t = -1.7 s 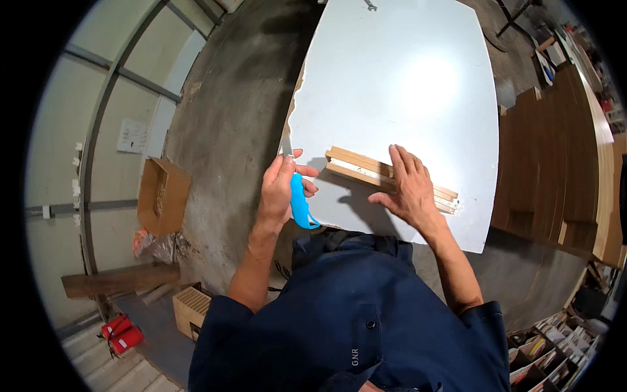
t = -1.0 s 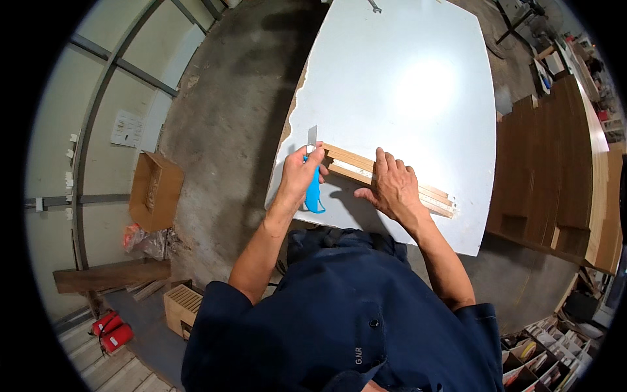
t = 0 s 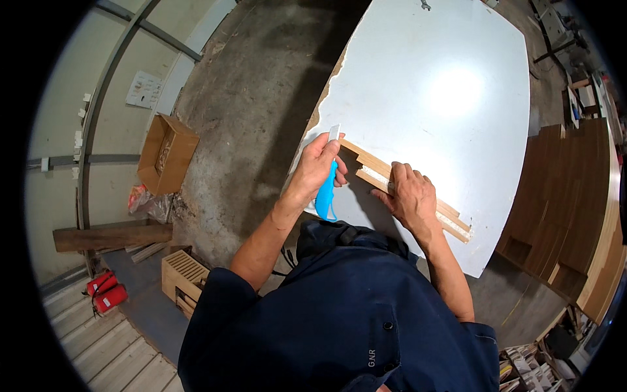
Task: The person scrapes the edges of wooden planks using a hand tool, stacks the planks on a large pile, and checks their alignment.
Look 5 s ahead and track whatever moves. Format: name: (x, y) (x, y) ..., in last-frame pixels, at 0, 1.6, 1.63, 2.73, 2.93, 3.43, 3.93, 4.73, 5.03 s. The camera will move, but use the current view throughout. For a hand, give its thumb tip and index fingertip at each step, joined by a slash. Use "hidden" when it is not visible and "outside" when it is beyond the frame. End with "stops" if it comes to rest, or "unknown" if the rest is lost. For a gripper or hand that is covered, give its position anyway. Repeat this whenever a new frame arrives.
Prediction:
blue utility knife: (328, 177) (319, 181) (321, 181) (315, 184) (336, 190) (344, 183) (395, 131) (396, 137) (396, 137)
thin edge banding strip: (390, 167) (390, 167) (390, 167) (390, 167) (390, 167) (380, 166) (390, 157) (400, 164) (498, 247)
left hand: (338, 143)/(346, 138) (343, 146)/(344, 144) (343, 146)/(345, 142) (332, 139)/(334, 138) (353, 150)/(356, 146) (395, 153)/(401, 141) (393, 130)/(403, 122) (373, 183)/(382, 171) (373, 189)/(377, 167)
right hand: (377, 194)/(397, 174) (376, 194)/(395, 177) (376, 194)/(395, 178) (364, 185)/(380, 175) (363, 183)/(379, 173) (367, 176)/(381, 170) (381, 164)/(384, 162) (416, 171)/(399, 184) (538, 300)/(527, 285)

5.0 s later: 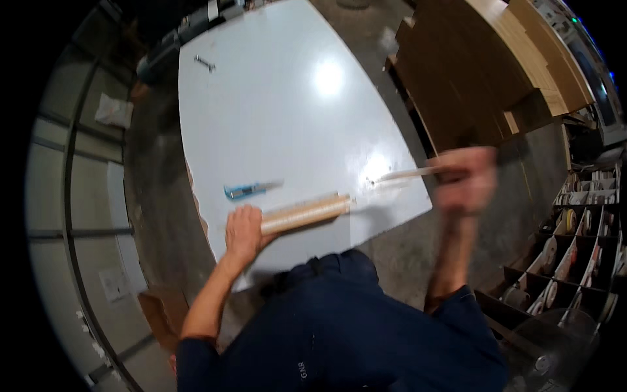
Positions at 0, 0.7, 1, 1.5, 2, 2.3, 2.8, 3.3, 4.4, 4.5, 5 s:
blue utility knife: (249, 189) (249, 189) (249, 189) (249, 189) (249, 189) (249, 189) (249, 189) (249, 189) (222, 247) (227, 254) (227, 256)
wood-veneered chipboard plank: (291, 204) (291, 204) (291, 204) (291, 204) (291, 204) (289, 189) (298, 192) (332, 195) stops
wood-veneered chipboard plank: (294, 210) (294, 210) (294, 210) (294, 210) (294, 210) (291, 196) (294, 199) (286, 205) (287, 210) stops
white-edged chipboard plank: (297, 216) (297, 216) (297, 216) (297, 216) (297, 216) (292, 203) (295, 206) (303, 212) stops
wood-veneered chipboard plank: (299, 221) (299, 221) (299, 221) (299, 221) (299, 221) (293, 209) (295, 213) (305, 218) stops
thin edge banding strip: (416, 172) (442, 196) hidden hidden hidden hidden hidden hidden hidden hidden hidden
thin edge banding strip: (294, 210) (294, 210) (294, 210) (294, 210) (294, 210) (293, 207) (293, 200) (282, 207) (268, 214) stops
left hand: (276, 232)/(261, 217) (284, 229)/(267, 214) (287, 226)/(270, 211) (286, 228)/(269, 213) (287, 224)/(271, 208) (285, 224)/(264, 196) (255, 221)/(250, 211) (230, 218)/(233, 215) (232, 221)/(237, 223) (236, 225)/(242, 229) (241, 224)/(243, 239)
right hand: (486, 176)/(462, 177) (433, 201)/(437, 203) (437, 128)/(435, 130) (448, 226)/(451, 220) (420, 21)/(431, 9) (299, 205)/(292, 161) (294, 231)/(288, 178) (305, 225)/(305, 191) (303, 224)/(304, 203) stops

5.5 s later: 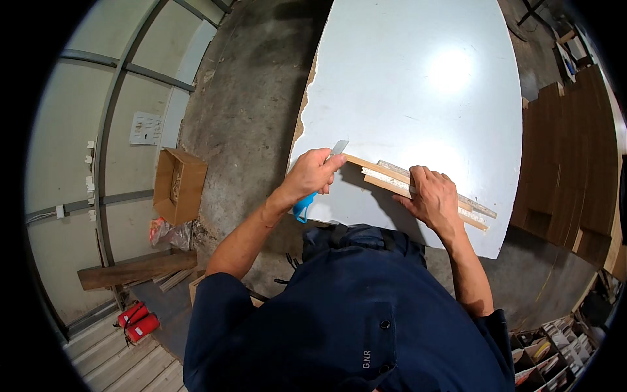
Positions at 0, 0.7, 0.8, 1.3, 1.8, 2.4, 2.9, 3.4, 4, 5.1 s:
blue utility knife: (315, 184) (310, 184) (311, 184) (316, 190) (316, 192) (317, 197) (328, 192) (335, 201) (343, 213) (343, 213)
thin edge banding strip: (401, 177) (401, 177) (401, 177) (401, 177) (401, 177) (401, 177) (401, 177) (410, 184) (421, 192) (563, 338)
left hand: (344, 156)/(333, 174) (344, 158)/(327, 175) (346, 160)/(326, 176) (348, 164)/(329, 176) (350, 159)/(337, 177) (339, 156)/(335, 179) (349, 154)/(345, 181) (412, 202)/(396, 204) (377, 182)/(374, 143) (396, 192)/(394, 167)
right hand: (400, 199)/(418, 182) (401, 200)/(416, 183) (400, 199)/(416, 183) (402, 200)/(415, 185) (401, 198)/(414, 184) (391, 193)/(404, 182) (391, 189)/(403, 177) (401, 180)/(410, 169) (400, 180)/(415, 160) (586, 345)/(584, 341)

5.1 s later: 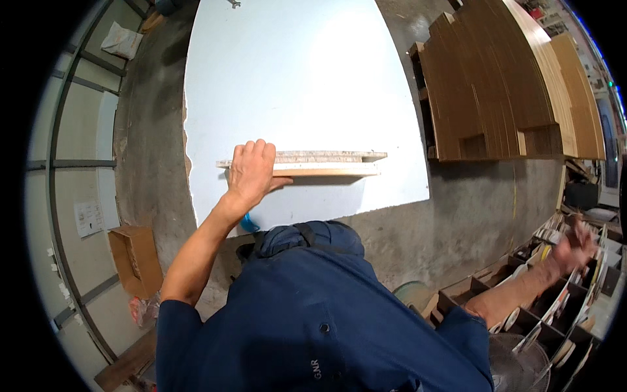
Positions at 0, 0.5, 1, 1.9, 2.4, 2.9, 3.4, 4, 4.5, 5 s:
blue utility knife: (247, 221) (247, 221) (247, 221) (247, 221) (247, 221) (247, 221) (234, 216) (206, 216) stops
wood-veneered chipboard plank: (313, 154) (313, 154) (313, 154) (304, 155) (302, 152) (287, 153) stops
white-edged chipboard plank: (304, 167) (304, 167) (304, 167) (305, 163) (303, 162) (287, 165) stops
wood-veneered chipboard plank: (304, 172) (304, 172) (304, 172) (306, 170) (304, 169) (278, 171) (259, 177) stops
thin edge banding strip: (551, 240) (471, 192) hidden hidden hidden hidden hidden hidden hidden hidden
left hand: (286, 181)/(271, 159) (285, 178)/(274, 154) (289, 180)/(277, 157) (254, 180)/(227, 145) (272, 174)/(247, 146) (226, 167)/(219, 154) (245, 198)/(210, 195) (211, 181)/(216, 175) (210, 178)/(219, 172) (211, 175)/(218, 170)
right hand: (584, 234)/(578, 231) (449, 165)/(446, 182) (424, 226)/(423, 225) (399, 141)/(390, 132) (379, 144)/(383, 134) (302, 180)/(310, 136) (297, 177)/(302, 145) (298, 176)/(305, 155) stops

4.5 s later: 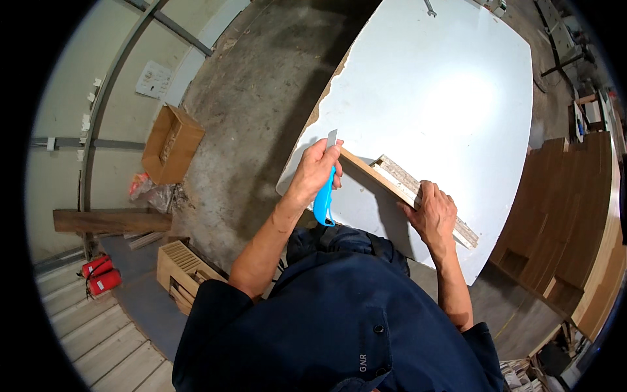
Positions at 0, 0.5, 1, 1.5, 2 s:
blue utility knife: (325, 183) (324, 188) (322, 184) (312, 182) (311, 182)

